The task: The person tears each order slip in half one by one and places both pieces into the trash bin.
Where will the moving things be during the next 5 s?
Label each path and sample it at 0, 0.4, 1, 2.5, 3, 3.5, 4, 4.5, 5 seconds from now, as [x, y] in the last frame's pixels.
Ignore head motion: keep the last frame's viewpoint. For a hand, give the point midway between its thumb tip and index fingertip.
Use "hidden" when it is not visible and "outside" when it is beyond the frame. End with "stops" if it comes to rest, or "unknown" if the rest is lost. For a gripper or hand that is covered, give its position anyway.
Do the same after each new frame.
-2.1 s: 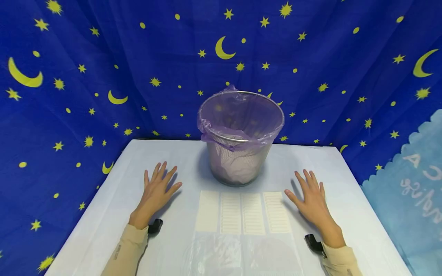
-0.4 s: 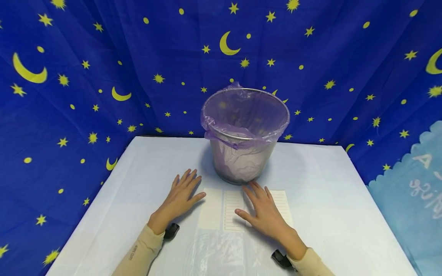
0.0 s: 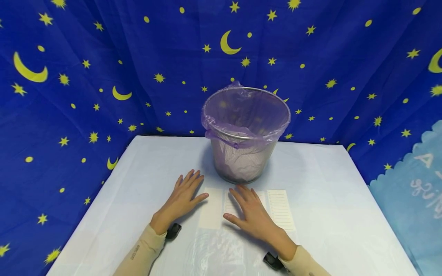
white paper order slip: [211, 209] [211, 209] [211, 209] [211, 201] [209, 192] [214, 191] [223, 189] [228, 190] [233, 197]
right hand: [226, 203] [219, 207] [217, 209] [220, 204] [222, 203] [226, 202] [238, 195] [245, 192] [250, 196]

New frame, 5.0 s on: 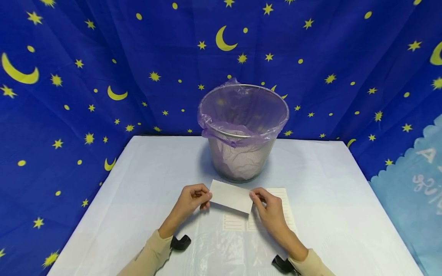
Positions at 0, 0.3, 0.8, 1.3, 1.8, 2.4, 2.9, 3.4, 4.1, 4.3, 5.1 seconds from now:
white paper order slip: [231, 197] [230, 203] [229, 210] [231, 211] [233, 211] [233, 209] [234, 204] [234, 195] [235, 187] [236, 184] [238, 168]
left hand: [210, 197] [211, 200] [214, 204] [215, 204] [218, 203] [220, 199] [221, 193] [220, 184] [219, 175] [219, 172] [219, 157]
right hand: [248, 195] [248, 200] [247, 204] [247, 205] [246, 205] [246, 202] [249, 197] [250, 189] [251, 180] [252, 176] [257, 161]

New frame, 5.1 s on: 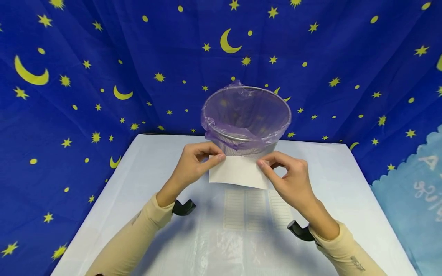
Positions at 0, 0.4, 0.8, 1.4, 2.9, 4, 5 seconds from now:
white paper order slip: [239, 171] [245, 162] [248, 152] [252, 138] [254, 110] [254, 99] [254, 90]
left hand: [221, 159] [227, 148] [229, 138] [234, 123] [237, 94] [250, 80] [251, 72]
right hand: [258, 164] [266, 153] [271, 143] [275, 129] [258, 93] [256, 80] [254, 71]

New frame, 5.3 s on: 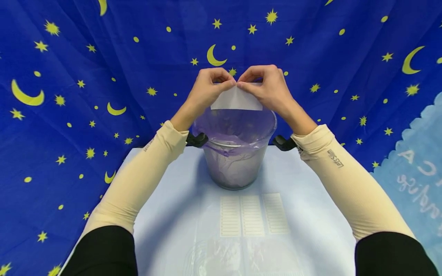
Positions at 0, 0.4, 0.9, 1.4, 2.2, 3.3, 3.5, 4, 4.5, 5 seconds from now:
white paper order slip: [237, 98] [236, 102] [236, 101] [247, 86] [248, 138] hidden hidden hidden hidden hidden
left hand: [233, 82] [233, 85] [234, 92] [233, 100] [224, 96] [200, 101] [196, 102] [189, 108] [186, 116] [187, 126]
right hand: [236, 82] [237, 85] [237, 83] [240, 74] [238, 87] [275, 97] [279, 102] [286, 110] [287, 120] [285, 130]

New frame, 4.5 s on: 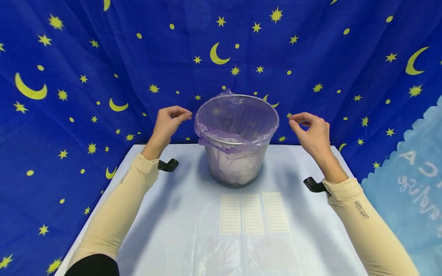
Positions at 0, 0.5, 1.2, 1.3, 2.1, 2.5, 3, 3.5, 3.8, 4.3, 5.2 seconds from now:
left hand: [189, 113] [190, 123] [191, 136] [191, 138] [192, 148] [193, 154] [196, 160] [199, 165] [201, 168] [202, 172] [211, 182]
right hand: [290, 119] [287, 129] [287, 144] [286, 146] [282, 157] [280, 166] [279, 173] [279, 177] [277, 179] [275, 182] [263, 191]

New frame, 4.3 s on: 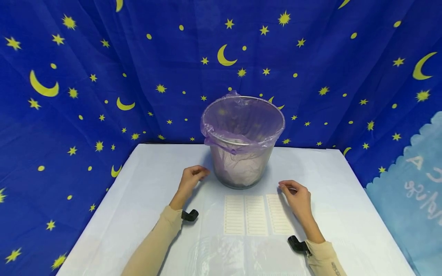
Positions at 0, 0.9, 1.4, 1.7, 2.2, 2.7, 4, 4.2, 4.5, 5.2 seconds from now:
lined paper order slip: [235, 215] [235, 215] [235, 215] [235, 215] [235, 215] [234, 214] [235, 206] [237, 205] [239, 204] [238, 210]
left hand: [207, 172] [215, 182] [221, 188] [224, 189] [229, 198] [229, 201] [224, 197] [225, 196] [227, 195] [231, 194]
right hand: [279, 184] [268, 193] [253, 202] [245, 208] stops

